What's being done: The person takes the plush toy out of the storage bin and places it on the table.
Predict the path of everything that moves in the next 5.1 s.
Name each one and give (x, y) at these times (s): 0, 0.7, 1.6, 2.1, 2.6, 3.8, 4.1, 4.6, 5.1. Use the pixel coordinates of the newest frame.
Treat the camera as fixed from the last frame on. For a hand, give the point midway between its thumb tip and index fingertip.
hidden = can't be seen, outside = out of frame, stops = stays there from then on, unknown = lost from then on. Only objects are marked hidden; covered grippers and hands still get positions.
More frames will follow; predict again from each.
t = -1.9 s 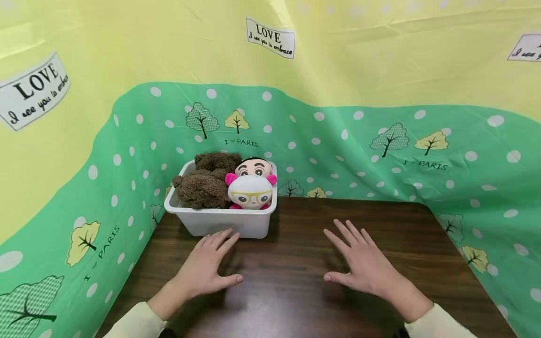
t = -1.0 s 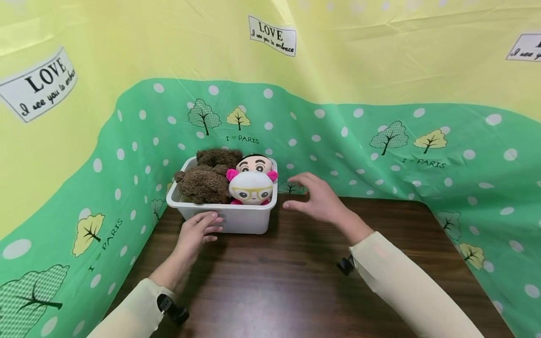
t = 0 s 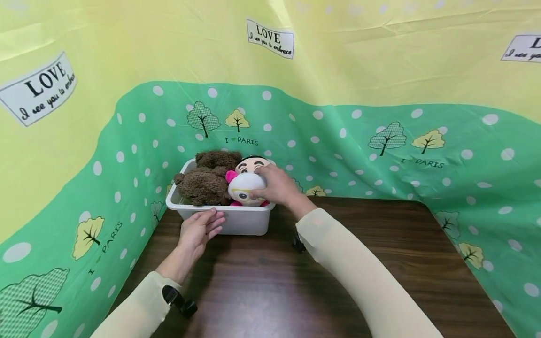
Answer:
pink and white plush toy with glasses: (248, 192) (247, 188) (283, 156) (302, 181) (304, 186) (301, 182) stops
Shin-chan plush doll in striped shirt: (252, 166) (252, 166) (252, 166) (252, 166) (252, 166) (252, 166) (248, 177) stops
right hand: (259, 184) (260, 177) (307, 137) (324, 164) (323, 171) (283, 166) (266, 162) stops

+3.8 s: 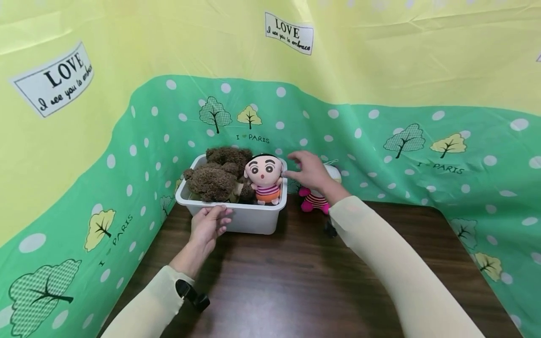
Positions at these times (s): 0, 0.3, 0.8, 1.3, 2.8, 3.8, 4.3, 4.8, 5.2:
Shin-chan plush doll in striped shirt: (265, 178) (265, 178) (262, 178) (262, 180) (349, 169) (371, 194) stops
right hand: (294, 165) (277, 161) (273, 164) (275, 164) (377, 154) (393, 181) (393, 179) (380, 174) (327, 173)

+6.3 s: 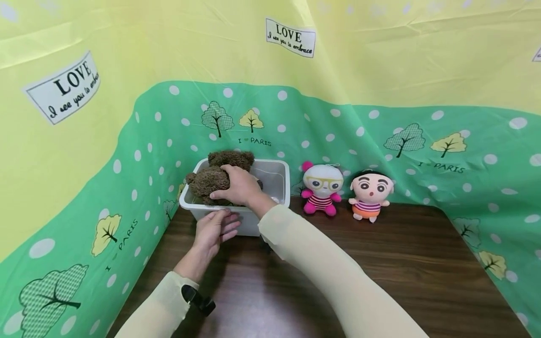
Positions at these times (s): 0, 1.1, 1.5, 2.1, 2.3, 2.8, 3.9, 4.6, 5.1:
brown teddy bear in beige shirt: (211, 187) (219, 182) (219, 169) (263, 153) (291, 159) (328, 191) (322, 224) (325, 220) (323, 219)
right hand: (223, 180) (234, 164) (237, 137) (289, 108) (316, 117) (355, 154) (343, 204) (344, 190) (345, 188)

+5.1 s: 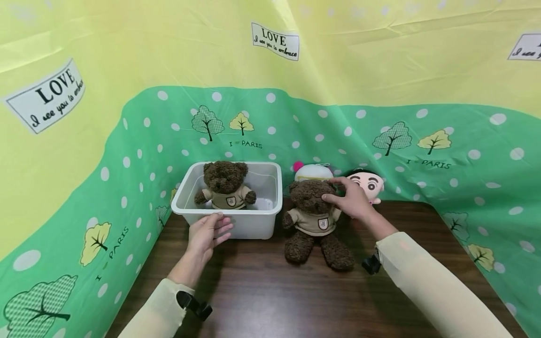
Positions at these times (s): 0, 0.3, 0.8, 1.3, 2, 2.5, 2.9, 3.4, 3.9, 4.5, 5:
brown teddy bear in beige shirt: (226, 191) (226, 191) (226, 191) (226, 191) (225, 188) (222, 191) (221, 191) (225, 187) (226, 181) (236, 163) (276, 150)
right hand: (336, 188) (332, 176) (285, 159) (245, 163) (238, 174) (237, 182) (238, 175) (239, 168) (240, 158) (262, 131) (313, 111)

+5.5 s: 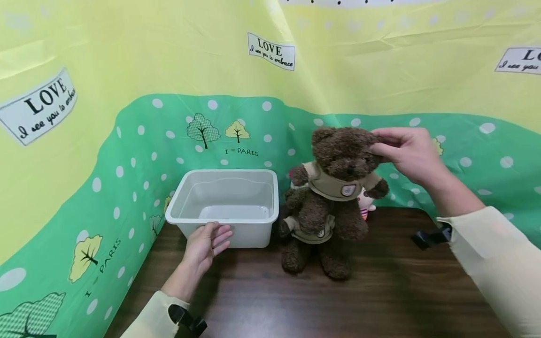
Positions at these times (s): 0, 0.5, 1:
brown teddy bear in beige shirt: (338, 182) (381, 214) (381, 238)
right hand: (380, 140) (422, 174) (414, 201)

